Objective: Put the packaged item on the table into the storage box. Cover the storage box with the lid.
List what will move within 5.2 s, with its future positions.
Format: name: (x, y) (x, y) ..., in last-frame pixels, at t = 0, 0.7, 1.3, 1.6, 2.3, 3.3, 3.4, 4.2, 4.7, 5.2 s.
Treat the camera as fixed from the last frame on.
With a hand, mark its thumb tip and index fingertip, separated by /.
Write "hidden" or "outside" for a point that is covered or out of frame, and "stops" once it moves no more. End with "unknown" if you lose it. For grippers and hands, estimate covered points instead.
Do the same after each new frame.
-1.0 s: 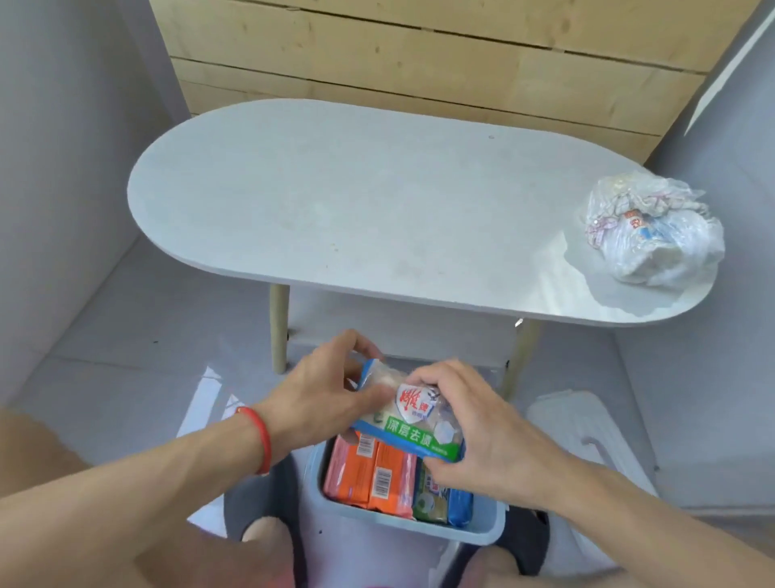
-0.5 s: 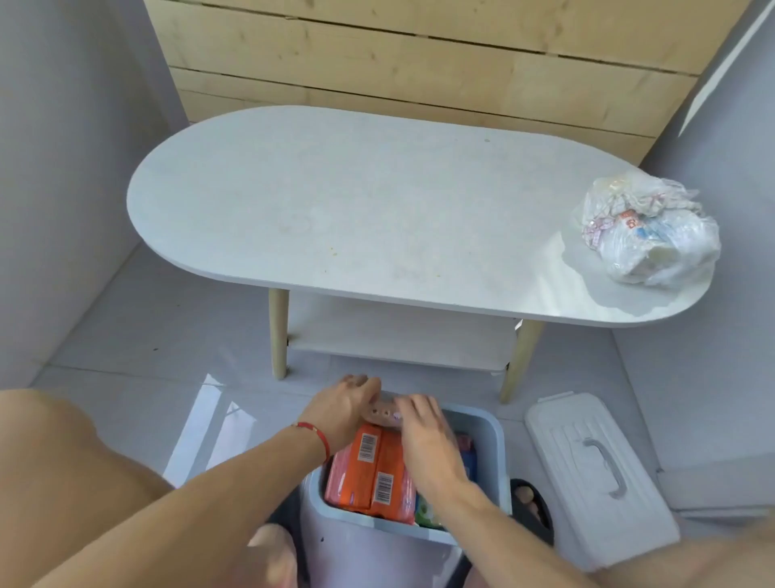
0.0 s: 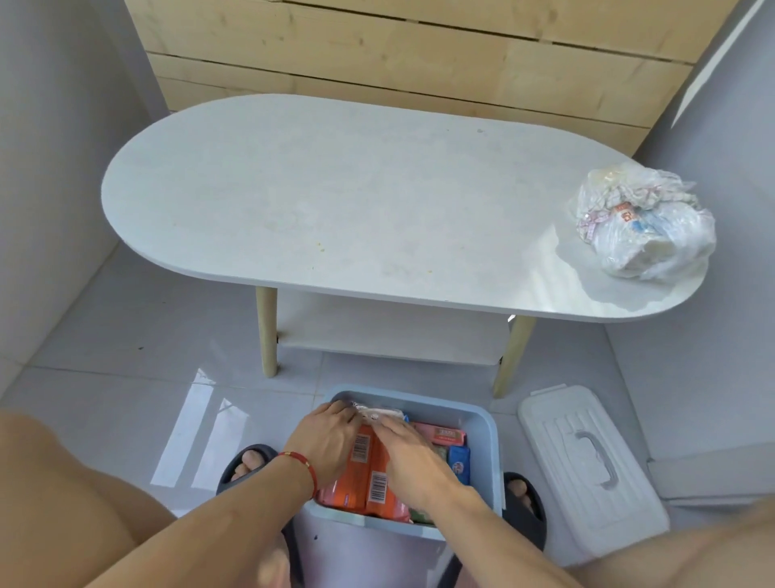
white plastic bag bundle: (643, 224) (625, 208) (600, 265) (489, 405) (443, 470) (462, 455) (462, 455) (462, 455) hidden hidden
white box lid with gray handle: (592, 467) (592, 467) (592, 467) (592, 467) (592, 467) (596, 458) (597, 457) (648, 443) (435, 448) (426, 449)
left hand: (345, 445)/(358, 421) (441, 279)/(440, 255) (421, 305)/(434, 284) (389, 366)/(396, 369) (342, 418)/(324, 414) (438, 423)/(446, 380) (432, 420)/(440, 378) (472, 428)/(499, 377) (353, 406)/(355, 411) (348, 422)/(336, 440)
right hand: (400, 454)/(372, 411) (604, 205)/(646, 185) (573, 264)/(620, 227) (475, 429)/(510, 347) (456, 434)/(477, 436) (553, 463)/(619, 428) (553, 461)/(622, 422) (645, 397)/(634, 359) (493, 403)/(501, 373) (490, 438)/(495, 421)

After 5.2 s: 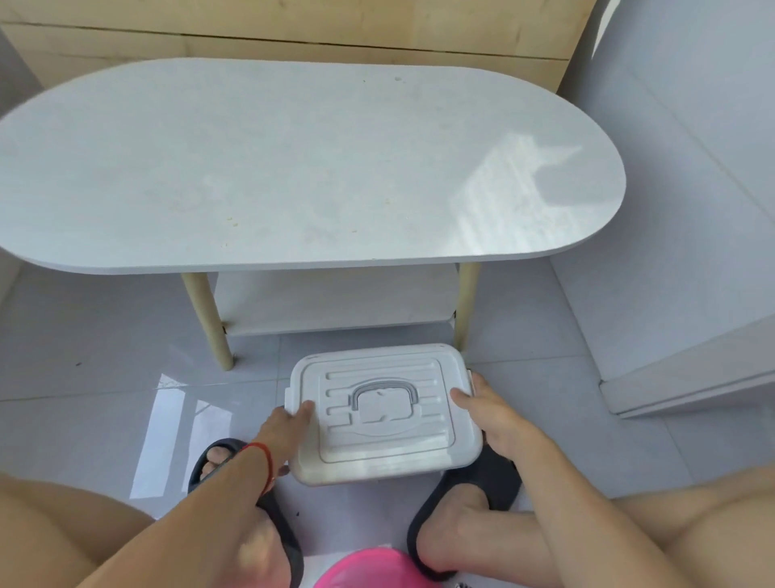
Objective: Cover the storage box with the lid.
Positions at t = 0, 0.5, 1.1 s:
left hand: (309, 400)/(301, 420) (298, 411)/(294, 421) (294, 417)/(289, 398)
right hand: (451, 390)/(456, 374) (460, 391)/(465, 385) (468, 403)/(475, 371)

